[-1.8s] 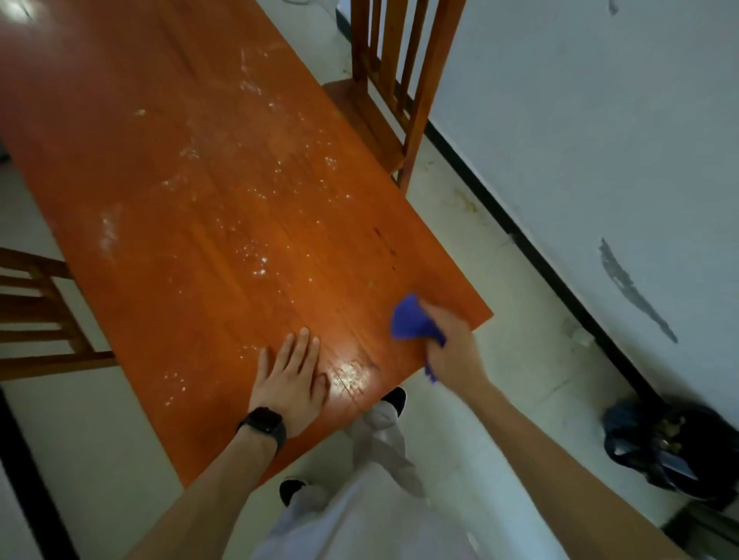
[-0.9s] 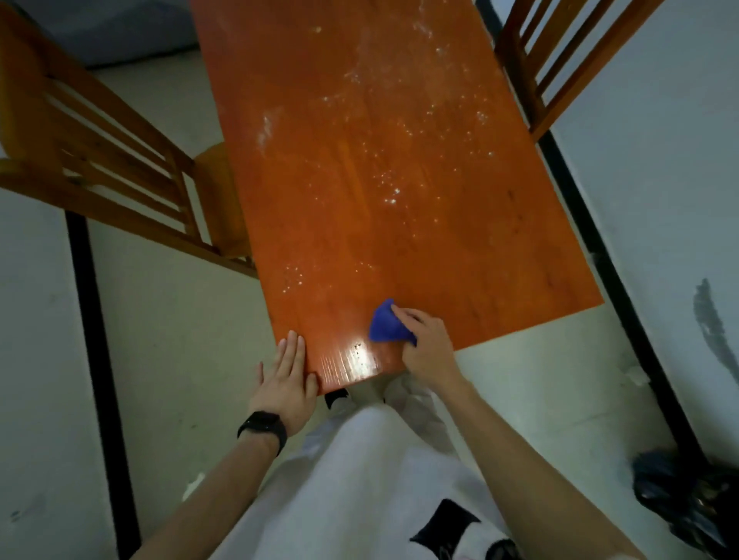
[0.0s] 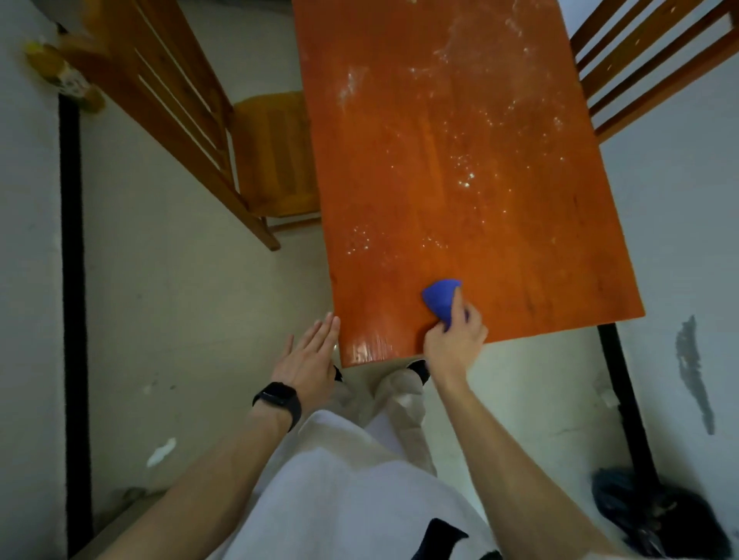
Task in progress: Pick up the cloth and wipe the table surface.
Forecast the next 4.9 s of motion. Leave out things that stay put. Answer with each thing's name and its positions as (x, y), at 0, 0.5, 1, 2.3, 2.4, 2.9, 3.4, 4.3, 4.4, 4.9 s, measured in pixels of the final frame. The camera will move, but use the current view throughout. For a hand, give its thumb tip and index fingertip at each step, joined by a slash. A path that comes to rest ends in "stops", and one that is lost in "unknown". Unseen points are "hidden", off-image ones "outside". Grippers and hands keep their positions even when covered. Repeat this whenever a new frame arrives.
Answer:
blue cloth: (442, 299) (379, 309) (546, 256) (516, 185) (549, 183) (499, 201) (378, 171) (344, 296) (354, 351) (361, 302)
left hand: (328, 355)/(333, 312) (318, 340)/(316, 302) (395, 296)/(371, 258) (394, 309)/(358, 269) (387, 310)/(355, 274) (326, 235)/(337, 198) (295, 245)/(325, 201) (302, 263)/(331, 227) (317, 277)/(340, 241) (310, 311)/(339, 272)
right hand: (443, 329)/(461, 292) (389, 333)/(394, 293) (554, 278)/(547, 248) (525, 210)/(537, 172) (542, 206)/(565, 175) (498, 222)/(520, 198) (391, 190)/(389, 160) (367, 315)/(344, 292) (381, 361)/(355, 347) (383, 321)/(360, 295)

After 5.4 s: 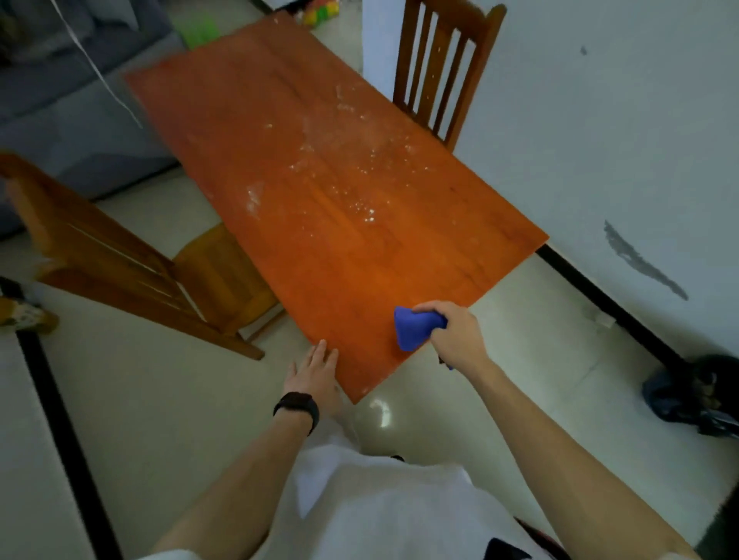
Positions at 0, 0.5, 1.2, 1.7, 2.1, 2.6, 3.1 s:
blue cloth: (416, 328) (362, 264) (292, 151) (257, 83) (275, 150) (282, 99) (300, 89)
left hand: (334, 382)/(332, 343) (291, 280)/(296, 248) (234, 158)/(241, 146) (236, 143)/(230, 126) (238, 147)/(233, 132) (238, 144)/(234, 130) (276, 118)/(270, 102)
right hand: (442, 338)/(413, 312) (374, 276)/(367, 251) (302, 162)/(295, 139) (269, 81)/(259, 74) (286, 147)/(270, 149) (285, 111)/(280, 96) (312, 88)/(296, 78)

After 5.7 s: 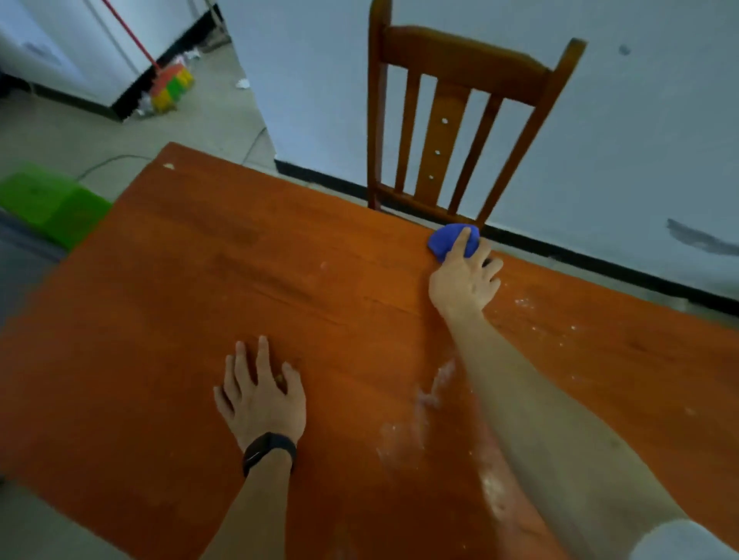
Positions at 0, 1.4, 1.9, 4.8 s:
blue cloth: (454, 241) (362, 347) (377, 384) hidden
left hand: (286, 365)/(261, 340) (284, 366)/(261, 344) (288, 406)/(276, 376) (247, 518)/(237, 474)
right hand: (442, 269)/(469, 229) (378, 380)/(368, 327) (388, 411)/(389, 364) unknown

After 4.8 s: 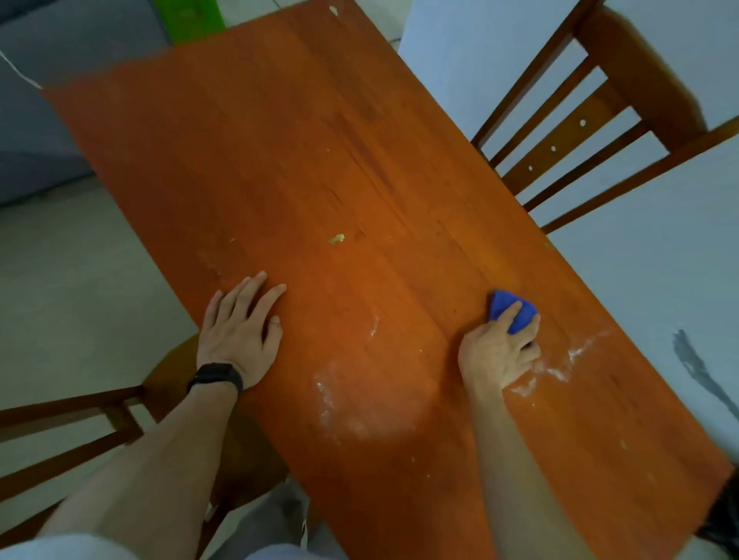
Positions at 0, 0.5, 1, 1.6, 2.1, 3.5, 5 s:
blue cloth: hidden (305, 304) (382, 343) (437, 428) (464, 469) (410, 518) outside
left hand: (275, 316)/(277, 285) (274, 319)/(277, 286) (272, 320)/(277, 288) (276, 326)/(280, 289) (294, 458)/(289, 406) (293, 464)/(290, 408) outside

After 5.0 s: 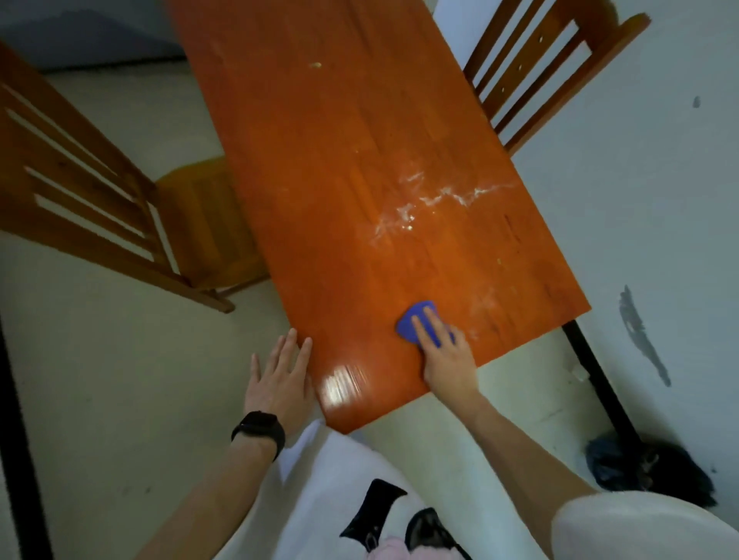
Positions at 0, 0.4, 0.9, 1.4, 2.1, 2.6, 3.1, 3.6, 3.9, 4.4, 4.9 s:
blue cloth: (420, 324) (332, 382) (457, 335) (578, 269) (620, 277) (580, 293) (459, 330) (531, 248) (524, 247) (547, 237) (330, 245)
left hand: (309, 371)/(305, 332) (333, 442)/(319, 399) (385, 415)/(365, 378) (412, 371)/(380, 352) (494, 345)/(465, 325) (499, 349)/(470, 333) (445, 361)/(414, 344) (417, 306)/(399, 280) (419, 297)/(405, 270) (393, 289)/(361, 272) (333, 291)/(301, 278)
right hand: (437, 358)/(421, 323) (348, 424)/(330, 381) (474, 362)/(459, 329) (581, 297)/(576, 259) (620, 300)/(621, 265) (592, 320)/(580, 283) (477, 359)/(452, 325) (538, 275)/(529, 240) (528, 272)/(527, 237) (554, 257)/(556, 224) (342, 279)/(320, 240)

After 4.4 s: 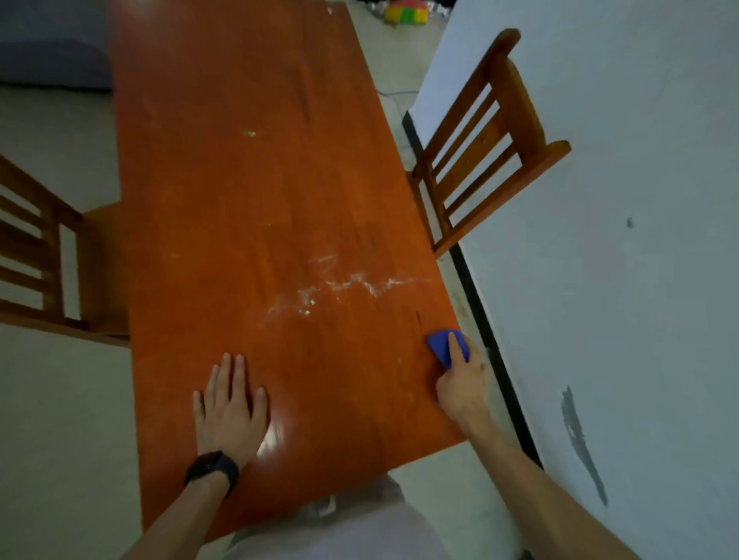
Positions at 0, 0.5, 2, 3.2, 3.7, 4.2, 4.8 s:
blue cloth: (447, 348) (203, 325) (425, 298) (395, 398) (417, 367) (280, 352) (370, 276)
left hand: (259, 386)/(235, 359) (197, 377)/(166, 356) (200, 372)/(170, 351) (349, 401)/(319, 373) (345, 402)/(316, 374) (232, 368)/(205, 344) (233, 365)/(208, 343)
right hand: (450, 372)/(458, 334) (210, 365)/(191, 319) (429, 326)/(425, 290) (418, 436)/(389, 406) (427, 395)/(414, 358) (304, 374)/(273, 340) (375, 301)/(368, 268)

